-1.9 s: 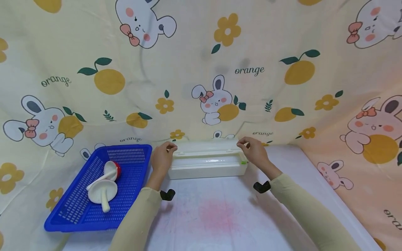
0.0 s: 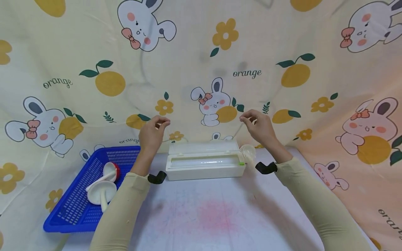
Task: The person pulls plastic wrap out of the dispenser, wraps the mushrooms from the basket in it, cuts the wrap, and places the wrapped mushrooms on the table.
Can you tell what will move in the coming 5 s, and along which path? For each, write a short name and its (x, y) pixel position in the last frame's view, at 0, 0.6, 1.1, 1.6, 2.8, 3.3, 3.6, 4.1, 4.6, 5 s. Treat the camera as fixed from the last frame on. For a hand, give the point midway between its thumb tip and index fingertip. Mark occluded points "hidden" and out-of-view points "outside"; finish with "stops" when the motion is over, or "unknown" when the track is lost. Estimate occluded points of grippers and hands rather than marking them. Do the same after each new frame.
clear plastic wrap: (205, 138) (206, 135) (206, 133) (207, 140) (209, 178) (209, 189) (209, 195) (209, 200) stops
left hand: (172, 121) (171, 113) (170, 109) (168, 120) (179, 179) (182, 203) (184, 218) (181, 233) stops
right hand: (244, 118) (247, 111) (249, 108) (252, 118) (250, 186) (251, 206) (254, 219) (253, 233) stops

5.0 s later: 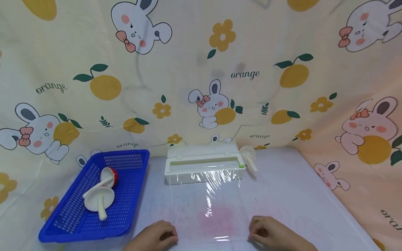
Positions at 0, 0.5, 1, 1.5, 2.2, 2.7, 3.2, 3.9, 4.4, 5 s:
left hand: (181, 240) (181, 240) (180, 237) (179, 228) (147, 199) (118, 186) (107, 190) (101, 193) (103, 201) (103, 193)
right hand: (253, 239) (251, 234) (251, 233) (251, 233) (250, 231) (248, 230) stops

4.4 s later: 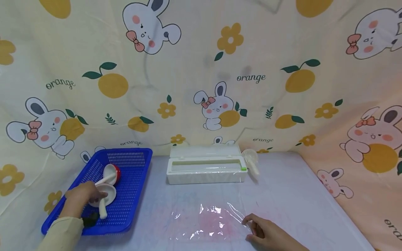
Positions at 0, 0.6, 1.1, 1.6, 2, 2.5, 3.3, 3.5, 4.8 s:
clear plastic wrap: (208, 208) (208, 209) (208, 209) (208, 209) (208, 208) (208, 209) (210, 210) (211, 210) (211, 200)
red-capped toy mushroom: (104, 197) (105, 190) (113, 170) (140, 164) (169, 169) (196, 184) (217, 197) (218, 198) (220, 198)
left hand: (105, 198) (105, 190) (115, 174) (142, 167) (169, 171) (196, 186) (217, 198) (218, 199) (216, 191)
right hand: (248, 232) (248, 231) (247, 229) (247, 229) (248, 228) (248, 230) (251, 233) (251, 234) (248, 210)

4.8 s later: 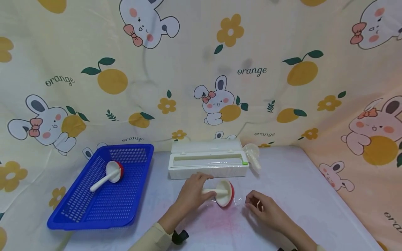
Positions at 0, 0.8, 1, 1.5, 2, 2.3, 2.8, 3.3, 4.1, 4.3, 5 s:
clear plastic wrap: (212, 195) (209, 192) (209, 192) (209, 190) (208, 188) (208, 187) (210, 188) (210, 189) (211, 189) (211, 189) (210, 185)
red-capped toy mushroom: (222, 192) (221, 190) (221, 190) (221, 190) (221, 190) (221, 190) (218, 190) (218, 191) (217, 191) (217, 189) (217, 186)
left hand: (217, 186) (188, 227) (185, 225) (186, 203) (188, 184) (191, 178) (200, 179) (204, 187) (206, 194) (205, 191) (203, 190)
right hand: (250, 204) (245, 190) (245, 189) (242, 186) (237, 181) (234, 181) (231, 182) (230, 183) (229, 183) (229, 183) (228, 186)

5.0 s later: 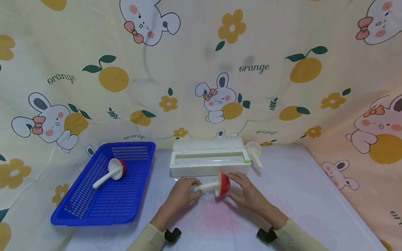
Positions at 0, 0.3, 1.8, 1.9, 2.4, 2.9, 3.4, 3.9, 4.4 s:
clear plastic wrap: (211, 183) (211, 180) (210, 163) (210, 160) (209, 151) (209, 145) (209, 141) (209, 138) (209, 146)
red-capped toy mushroom: (219, 184) (220, 181) (221, 160) (220, 157) (219, 145) (219, 136) (218, 130) (220, 125) (221, 134)
left hand: (204, 188) (204, 184) (203, 165) (202, 162) (201, 149) (200, 140) (199, 133) (199, 129) (199, 139)
right hand: (230, 185) (229, 182) (228, 162) (227, 159) (226, 146) (226, 138) (226, 131) (227, 126) (229, 135)

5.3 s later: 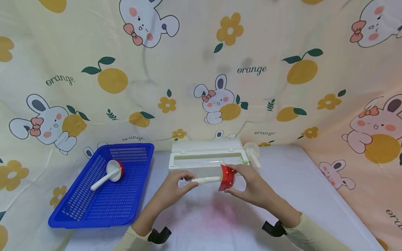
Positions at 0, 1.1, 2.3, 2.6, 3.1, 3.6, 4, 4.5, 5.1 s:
clear plastic wrap: (209, 175) (210, 184) (208, 179) stops
red-capped toy mushroom: (222, 178) (220, 189) (216, 180) stops
left hand: (202, 182) (204, 191) (201, 181) (200, 181) (199, 182) (197, 183) (199, 180) (206, 173) (225, 162)
right hand: (229, 179) (227, 189) (222, 179) (221, 180) (221, 180) (222, 179) (223, 179) (239, 170) (248, 163)

